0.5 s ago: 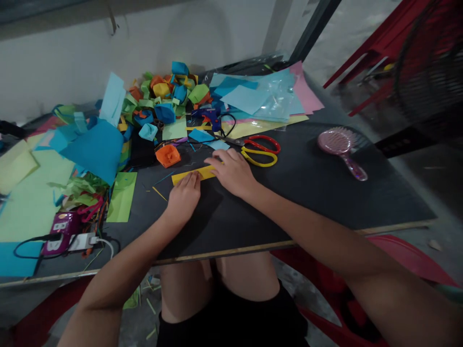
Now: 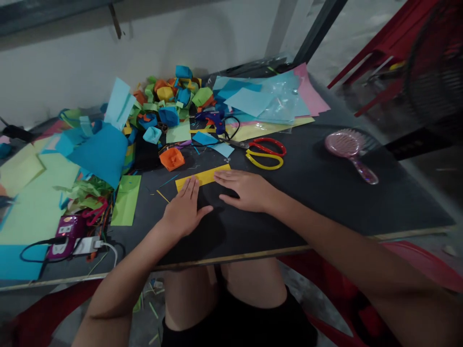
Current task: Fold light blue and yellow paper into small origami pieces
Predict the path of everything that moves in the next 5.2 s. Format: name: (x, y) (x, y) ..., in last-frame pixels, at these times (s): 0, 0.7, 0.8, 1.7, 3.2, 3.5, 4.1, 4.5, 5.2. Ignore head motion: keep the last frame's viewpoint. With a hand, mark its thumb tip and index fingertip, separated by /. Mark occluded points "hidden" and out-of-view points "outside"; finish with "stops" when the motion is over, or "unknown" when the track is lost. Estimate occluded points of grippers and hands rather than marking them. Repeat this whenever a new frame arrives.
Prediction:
left hand: (210, 206)/(200, 183) (197, 179)/(197, 179) (196, 176)/(196, 178) (217, 200)/(202, 173) (223, 192)/(210, 165) (219, 194)/(207, 166) (203, 181)/(204, 173) (202, 177)/(200, 170) (203, 168)/(204, 168)
right hand: (221, 192)/(212, 179) (217, 178)/(216, 179) (218, 175)/(217, 177) (216, 183)/(200, 172) (223, 191)/(213, 175) (197, 188)/(189, 170) (205, 185)/(199, 167) (211, 176)/(203, 170) (202, 173)/(201, 177)

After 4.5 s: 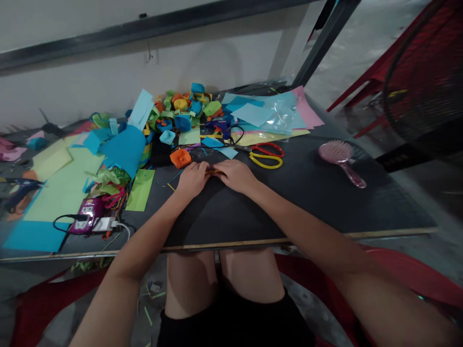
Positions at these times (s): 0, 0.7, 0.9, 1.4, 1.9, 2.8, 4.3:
yellow paper strip: (211, 171) (212, 167) (213, 171) (219, 180) (218, 177) (212, 172) (212, 169)
left hand: (209, 174)/(207, 168) (211, 163)/(211, 165) (210, 166)/(213, 165) (207, 172)/(219, 167) (216, 169)/(217, 165) (209, 161)/(208, 161) (206, 164)/(209, 155)
right hand: (217, 173)/(210, 169) (209, 168)/(208, 172) (210, 169)/(206, 174) (212, 170)/(210, 174) (210, 178)/(214, 169) (208, 180)/(209, 180) (210, 178)/(210, 177)

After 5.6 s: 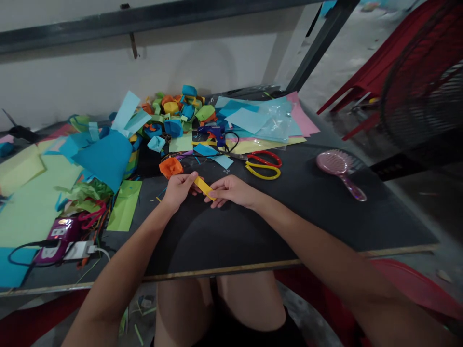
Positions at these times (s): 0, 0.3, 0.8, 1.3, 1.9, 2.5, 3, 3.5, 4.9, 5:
yellow paper strip: (205, 188) (206, 188) (215, 171) (218, 177) (212, 173) (211, 176) stops
left hand: (202, 171)/(204, 182) (200, 171)/(203, 180) (201, 183)/(206, 177) (209, 186)/(205, 188) (204, 179)/(203, 173) (198, 174)/(200, 173) stops
right hand: (204, 197)/(204, 196) (204, 196)/(203, 195) (218, 172)/(218, 171) (216, 176)/(217, 177) (216, 175)/(216, 174) (213, 178)/(209, 177) (214, 180)/(212, 180) (213, 181)/(211, 182) (216, 179)/(216, 177) (216, 181)/(215, 179)

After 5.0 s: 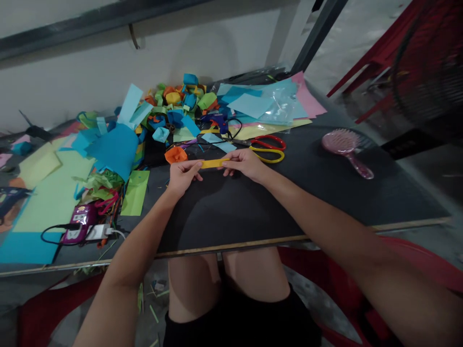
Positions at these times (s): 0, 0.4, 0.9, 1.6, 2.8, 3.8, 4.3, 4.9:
left hand: (204, 162)/(205, 161) (202, 162)/(202, 155) (209, 170)/(207, 156) (198, 157)/(203, 152) (211, 164)/(213, 165) stops
right hand: (219, 165)/(218, 164) (217, 164)/(219, 164) (217, 165)/(220, 167) (217, 161)/(224, 165) (216, 167)/(213, 170) stops

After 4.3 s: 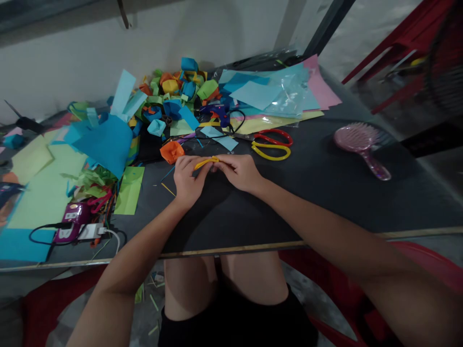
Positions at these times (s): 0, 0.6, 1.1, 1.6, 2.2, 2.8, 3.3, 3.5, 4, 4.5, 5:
yellow paper strip: (212, 160) (211, 161) (211, 163) (212, 158) (213, 166) (212, 168) (207, 164) (215, 172) (223, 168) (214, 151) (208, 163)
left hand: (210, 161)/(210, 159) (209, 162)/(211, 161) (210, 163)/(211, 163) (209, 162)/(209, 161) (211, 167)/(216, 163) (217, 169)/(215, 168) (214, 168)/(211, 169) (215, 169)/(215, 166) (217, 171)/(222, 162) (213, 166)/(211, 155) (212, 165)/(212, 164)
right hand: (215, 163)/(211, 171) (212, 165)/(211, 170) (214, 166)/(211, 171) (213, 164)/(210, 168) (217, 166)/(207, 165) (217, 170)/(210, 173) (216, 171)/(217, 181) (215, 165)/(207, 168) (216, 164)/(206, 156) (216, 156)/(208, 160) (214, 163)/(208, 166)

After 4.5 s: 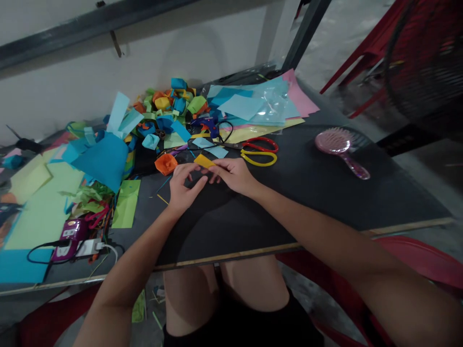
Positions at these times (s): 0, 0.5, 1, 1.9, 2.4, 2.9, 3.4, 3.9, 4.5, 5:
yellow paper strip: (205, 163) (201, 174) (202, 171) (209, 173) (210, 172) (208, 173) (206, 172) (202, 175) (202, 175) (211, 176)
left hand: (206, 177)/(203, 166) (204, 176)/(205, 174) (205, 172)/(205, 169) (204, 171)/(205, 168) (205, 178)/(212, 166) (205, 174)/(211, 168) (199, 168)/(193, 171) (200, 176)/(198, 173) (201, 173)/(199, 173) (205, 180)/(204, 169)
right hand: (207, 168)/(201, 171) (206, 174)/(201, 176) (207, 173)/(201, 173) (203, 172)/(206, 175) (206, 172)/(204, 172) (202, 175)/(202, 173) (203, 174)/(204, 177) (206, 177)/(204, 180) (203, 176)/(200, 180) (205, 172)/(202, 177)

